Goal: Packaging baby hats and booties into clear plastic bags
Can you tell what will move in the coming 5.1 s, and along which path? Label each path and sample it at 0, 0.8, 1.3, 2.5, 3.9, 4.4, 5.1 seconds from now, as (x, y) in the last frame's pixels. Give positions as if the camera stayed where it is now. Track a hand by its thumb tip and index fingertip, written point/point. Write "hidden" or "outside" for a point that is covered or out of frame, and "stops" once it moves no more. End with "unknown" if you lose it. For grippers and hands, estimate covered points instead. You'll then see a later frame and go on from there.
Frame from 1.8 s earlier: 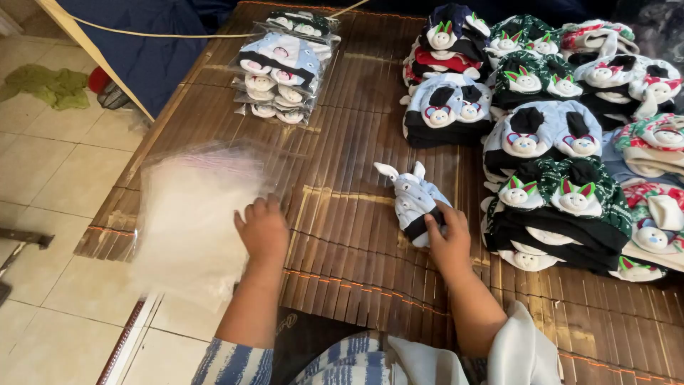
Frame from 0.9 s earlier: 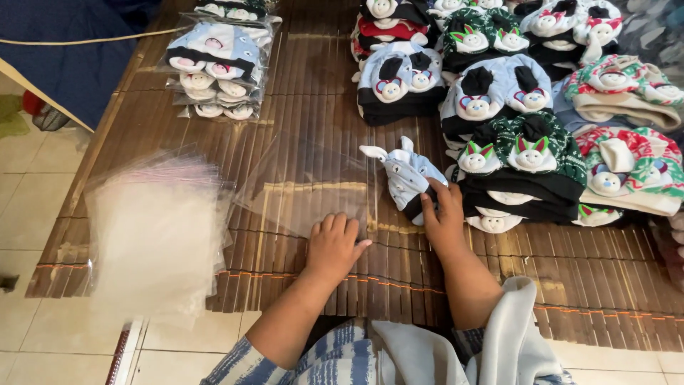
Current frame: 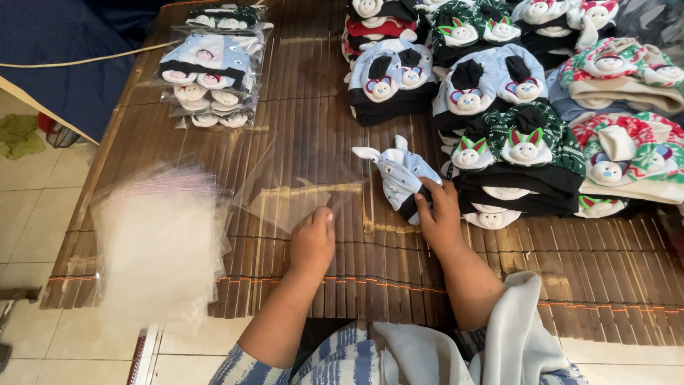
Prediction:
clear plastic bag: (299, 189) (302, 172) (316, 163) (320, 167) (351, 193) (347, 196) (345, 191)
light blue eared baby hat with red-trimmed booties: (407, 179) (381, 213) (387, 233) (384, 211) (367, 196) (365, 200) (354, 193)
left hand: (329, 219)/(328, 218) (339, 211)/(326, 197) (338, 196)/(332, 190) (345, 204)/(348, 186) (380, 232)/(383, 222) (382, 231)/(385, 222) (363, 261)/(363, 226)
right hand: (417, 195)/(418, 179) (417, 232)/(402, 214) (424, 240)/(409, 229) (402, 228)/(393, 209) (387, 223)/(386, 208) (372, 239)/(368, 231) (362, 254)/(359, 222)

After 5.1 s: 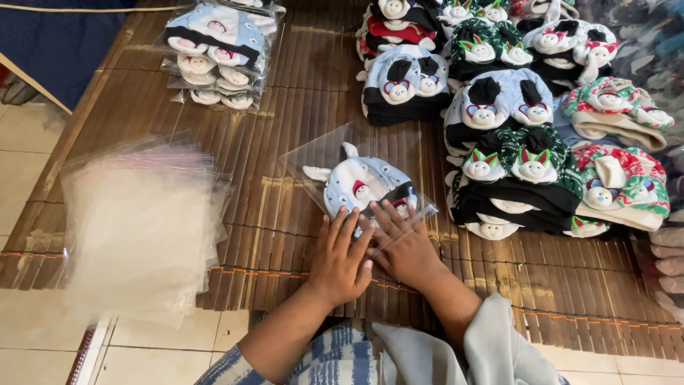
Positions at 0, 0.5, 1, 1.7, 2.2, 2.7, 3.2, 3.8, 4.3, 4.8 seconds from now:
clear plastic bag: (358, 187) (357, 187) (348, 186) (364, 192) (382, 186) (383, 169) (382, 158) (371, 216) stops
light blue eared baby hat with red-trimmed booties: (367, 190) (363, 187) (355, 185) (364, 192) (380, 188) (372, 185) (380, 174) (371, 191) stops
left hand: (369, 259)/(375, 224) (355, 242)/(379, 221) (346, 235)/(364, 212) (342, 202)/(351, 180) (332, 174)/(344, 161) (332, 155)/(341, 147) (327, 131)/(342, 126) (316, 270)/(341, 251) (369, 187)/(364, 157) (373, 191)/(362, 159)
right hand: (364, 252)/(366, 220) (373, 239)/(363, 215) (399, 253)/(389, 246) (412, 216)/(428, 168) (443, 175)/(441, 161) (452, 155)/(445, 146) (449, 134)/(441, 134) (430, 254)/(415, 254) (374, 185)/(375, 160) (374, 187)/(377, 159)

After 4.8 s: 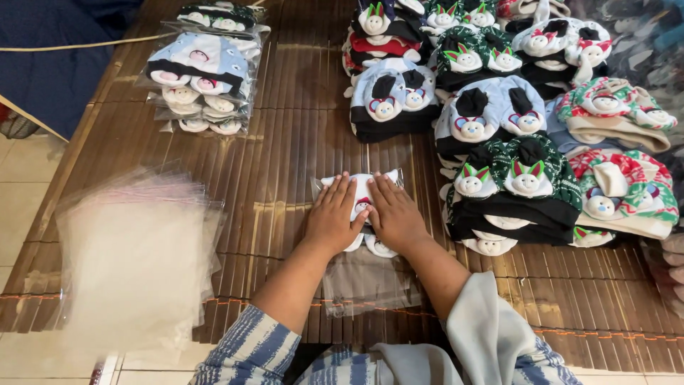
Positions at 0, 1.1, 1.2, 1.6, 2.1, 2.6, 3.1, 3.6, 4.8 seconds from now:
left hand: (367, 213)/(354, 180) (369, 214)/(348, 178) (362, 206)/(347, 175) (327, 235)/(308, 208) (320, 260)/(309, 238) (319, 260)/(311, 243) (312, 261)/(306, 241) (318, 262)/(317, 256) (321, 256)/(312, 223)
right hand: (367, 208)/(369, 179) (371, 209)/(378, 176) (374, 210)/(384, 176) (395, 234)/(401, 206) (417, 253)/(417, 244) (418, 253)/(420, 246) (421, 251)/(420, 241) (423, 256)/(423, 252) (421, 248)/(422, 243)

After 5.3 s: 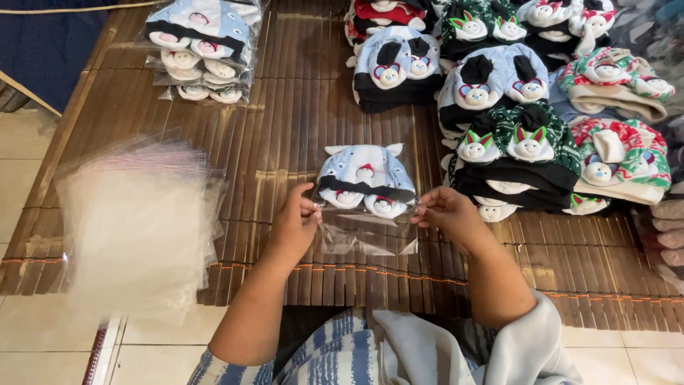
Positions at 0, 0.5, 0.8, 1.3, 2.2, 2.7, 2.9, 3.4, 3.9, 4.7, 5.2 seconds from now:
clear plastic bag: (367, 198) (370, 164) (369, 184) (370, 194) (369, 194) (369, 193) (367, 195) (367, 193) (370, 204) (373, 202) (372, 193)
light blue eared baby hat with red-trimmed booties: (366, 180) (369, 159) (369, 182) (370, 192) (368, 190) (369, 191) (367, 193) (368, 192) (370, 203) (373, 201) (372, 193)
left hand: (315, 214)/(310, 184) (320, 192)/(332, 182) (328, 225)/(339, 215) (322, 221)/(315, 214) (325, 207)/(317, 197) (329, 196)/(320, 199) (331, 197)/(320, 199) (329, 210)/(313, 181) (328, 194)/(325, 188) (360, 178)/(358, 155) (373, 183)/(372, 152)
right hand: (419, 211)/(420, 202) (435, 190)/(425, 185) (431, 218)/(420, 218) (425, 222)/(429, 213) (417, 221)/(421, 209) (417, 213)/(422, 204) (417, 208)/(419, 205) (412, 208)/(414, 196) (410, 205)/(411, 208) (396, 185)/(404, 162) (375, 183)/(380, 156)

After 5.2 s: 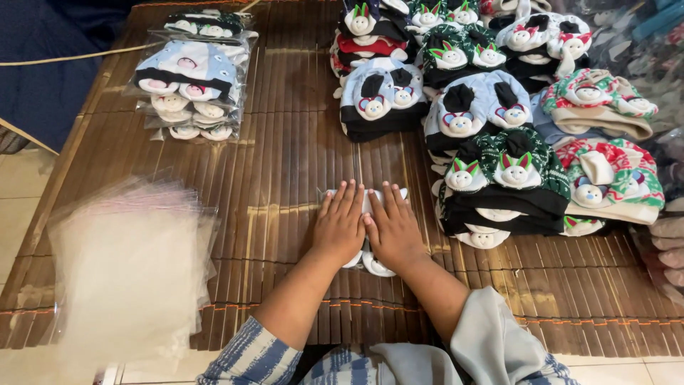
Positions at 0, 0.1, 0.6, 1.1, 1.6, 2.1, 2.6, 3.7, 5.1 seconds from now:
clear plastic bag: (364, 229) (365, 228) (364, 228) (363, 230) (363, 228) (363, 230) (363, 233) (362, 237) (320, 218)
light blue eared baby hat with red-trimmed booties: (364, 229) (365, 228) (364, 228) (363, 230) (363, 227) (363, 228) (363, 231) (362, 233) (322, 217)
left hand: (365, 218)/(362, 187) (364, 217)/(361, 188) (365, 217)/(361, 189) (363, 218)/(361, 190) (362, 220)/(355, 187) (366, 220)/(349, 188) (360, 227)/(348, 197) (343, 229)/(332, 202) (296, 215)/(284, 205)
right hand: (366, 219)/(370, 191) (366, 219)/(370, 192) (366, 219)/(369, 192) (367, 220)/(370, 195) (366, 221)/(366, 195) (367, 225)/(370, 194) (370, 233)/(370, 201) (353, 282)/(352, 227) (361, 283)/(353, 246)

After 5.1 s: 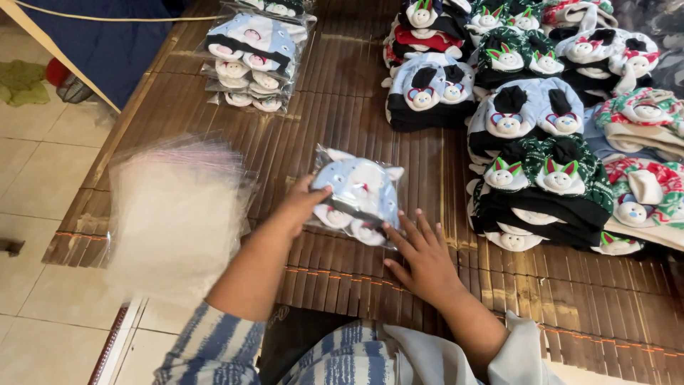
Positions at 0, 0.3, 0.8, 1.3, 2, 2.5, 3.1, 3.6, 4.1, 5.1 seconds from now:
clear plastic bag: (355, 197) (273, 154) (236, 147) stops
light blue eared baby hat with red-trimmed booties: (357, 196) (275, 152) (237, 145) (236, 143) stops
light blue baby hat with black-cuffed bear booties: (431, 83) (431, 83) (431, 83) (431, 83) (431, 83) (431, 83) (427, 80) (426, 80) (400, 93) (392, 204)
left hand: (333, 189)/(322, 180) (248, 141)/(238, 132) (203, 137)/(190, 128) (268, 152)/(246, 130) (330, 163)/(315, 133) (363, 196)/(355, 172) (361, 195)/(351, 172) (361, 195)/(353, 172) (361, 196)/(352, 171) (376, 217)/(360, 204)
right hand: (386, 262)/(384, 225) (387, 260)/(385, 226) (389, 261)/(391, 228) (389, 259)/(391, 227) (393, 257)/(392, 228) (442, 131)/(440, 130) (449, 81)/(452, 106) (440, 72)/(458, 92) (412, 92)/(425, 96) (420, 217)/(435, 209)

